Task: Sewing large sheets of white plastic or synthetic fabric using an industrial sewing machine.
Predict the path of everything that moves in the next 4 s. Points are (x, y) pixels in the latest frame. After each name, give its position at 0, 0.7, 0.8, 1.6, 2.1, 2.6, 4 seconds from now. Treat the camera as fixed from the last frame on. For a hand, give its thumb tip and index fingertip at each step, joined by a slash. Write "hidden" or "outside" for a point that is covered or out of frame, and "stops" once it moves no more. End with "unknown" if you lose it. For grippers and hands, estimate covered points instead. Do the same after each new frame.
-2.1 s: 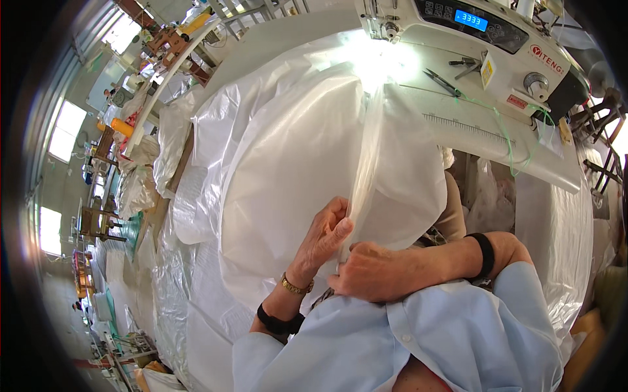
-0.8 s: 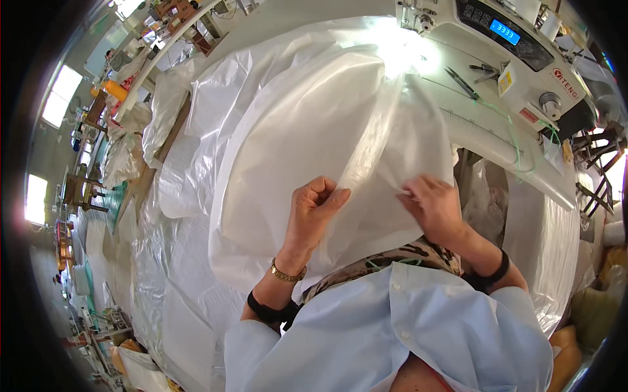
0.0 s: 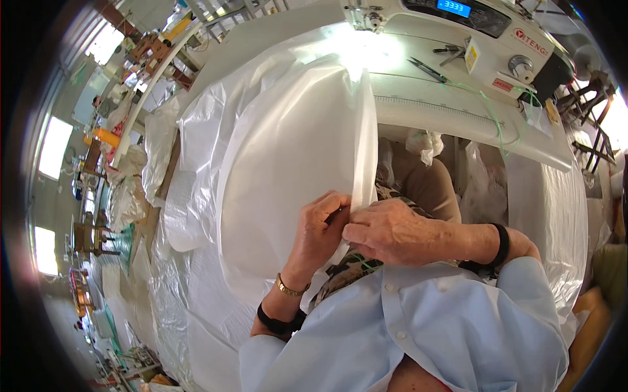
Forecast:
large white plastic fabric sheet: (289, 162) (304, 137) (301, 132) (268, 148) (265, 166) (264, 168) (270, 162)
left hand: (348, 208)/(349, 208) (325, 204)/(321, 210) (298, 198)/(295, 202) (322, 223)/(324, 219) (321, 220)/(319, 202) (334, 208)/(322, 192) (320, 206)/(325, 194)
right hand: (359, 248)/(361, 239) (356, 233)/(348, 217) (359, 188)/(365, 164) (351, 199)/(346, 191) (356, 97)/(356, 94) (358, 125)/(344, 114) (361, 95)/(364, 80)

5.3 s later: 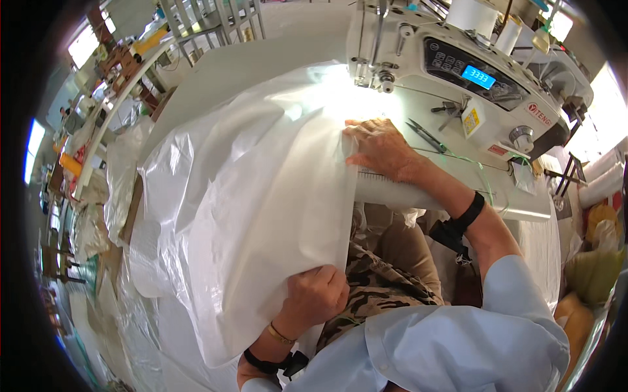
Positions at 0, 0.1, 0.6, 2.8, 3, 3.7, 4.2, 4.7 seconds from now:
large white plastic fabric sheet: (270, 206) (272, 195) (260, 174) (265, 228) (291, 230) (288, 205) (302, 226) (318, 204)
left hand: (343, 283)/(338, 286) (342, 268)/(334, 273) (348, 204)/(342, 209) (247, 194)/(240, 181) (247, 193)/(241, 180) (343, 235)/(332, 222) (310, 202)/(291, 200) (330, 224)/(320, 213)
right hand: (351, 160)/(352, 130) (347, 169)/(350, 128) (347, 173)/(351, 129) (341, 304)/(332, 299) (412, 280)/(411, 275) (337, 205)/(329, 204) (339, 226)/(332, 203) (352, 265)/(359, 258)

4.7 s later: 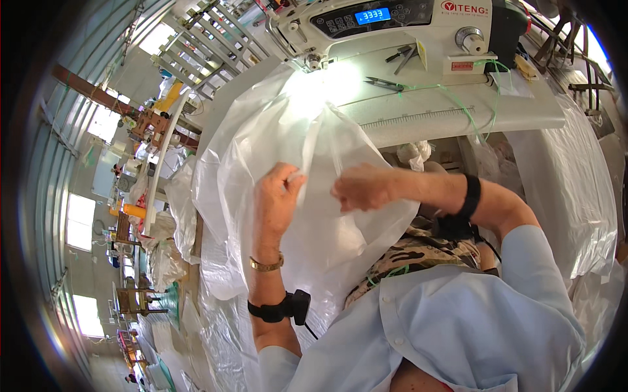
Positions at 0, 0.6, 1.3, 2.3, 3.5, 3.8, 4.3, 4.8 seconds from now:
large white plastic fabric sheet: (294, 167) (287, 181) (287, 184) (277, 173) (274, 180) (268, 200) (264, 206) (259, 207)
left hand: (304, 177)/(295, 172) (329, 191)/(332, 191) (324, 184)/(327, 196) (327, 188)/(329, 195) (336, 206)/(336, 210) (335, 207)/(338, 211) (334, 210)/(315, 183) (328, 197)/(322, 181)
right hand: (345, 211)/(351, 204) (342, 272)/(349, 265) (396, 183)/(396, 169) (335, 242)/(340, 234) (348, 198)/(341, 192) (346, 194)/(336, 195) (341, 195)/(330, 194) (330, 172)/(326, 164)

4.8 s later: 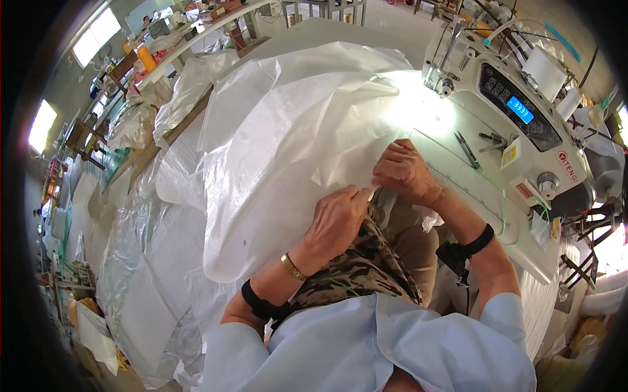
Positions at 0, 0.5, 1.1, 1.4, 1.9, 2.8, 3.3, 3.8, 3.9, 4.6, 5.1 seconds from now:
large white plastic fabric sheet: (289, 157) (293, 155) (316, 143) (331, 135) (335, 120) (311, 116) (307, 36) (322, 75) (322, 81) (316, 102) (305, 87)
left hand: (362, 201)/(369, 184) (359, 199)/(364, 189) (363, 217)/(374, 205) (370, 218)/(374, 214) (369, 187)/(372, 185) (373, 177)/(379, 171) (363, 136)/(374, 129) (352, 159)/(360, 156) (367, 178)/(372, 173) (382, 179)/(382, 172) (411, 133)/(406, 131)
right hand: (378, 181)/(382, 172) (392, 164)/(401, 150) (403, 130)/(414, 119) (401, 139)/(418, 126) (401, 132)/(418, 123) (319, 193)/(323, 185) (318, 117)/(320, 109) (371, 153)/(372, 141) (357, 130)/(357, 115) (405, 140)/(411, 130) (415, 127)/(416, 125)

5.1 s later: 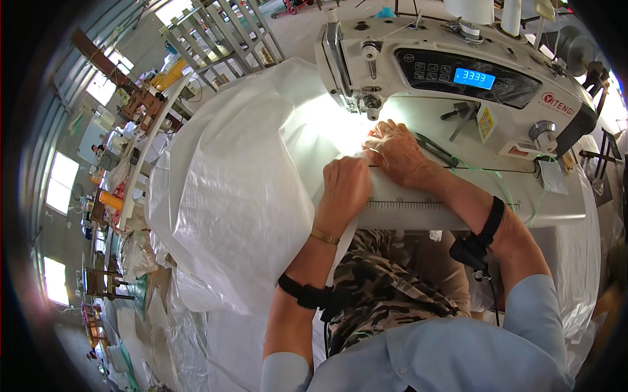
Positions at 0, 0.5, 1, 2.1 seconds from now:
large white plastic fabric sheet: (240, 186) (249, 180) (259, 173) (232, 212)
left hand: (367, 167)/(362, 165) (354, 182)/(353, 176) (352, 166)/(350, 164) (370, 167)/(368, 156)

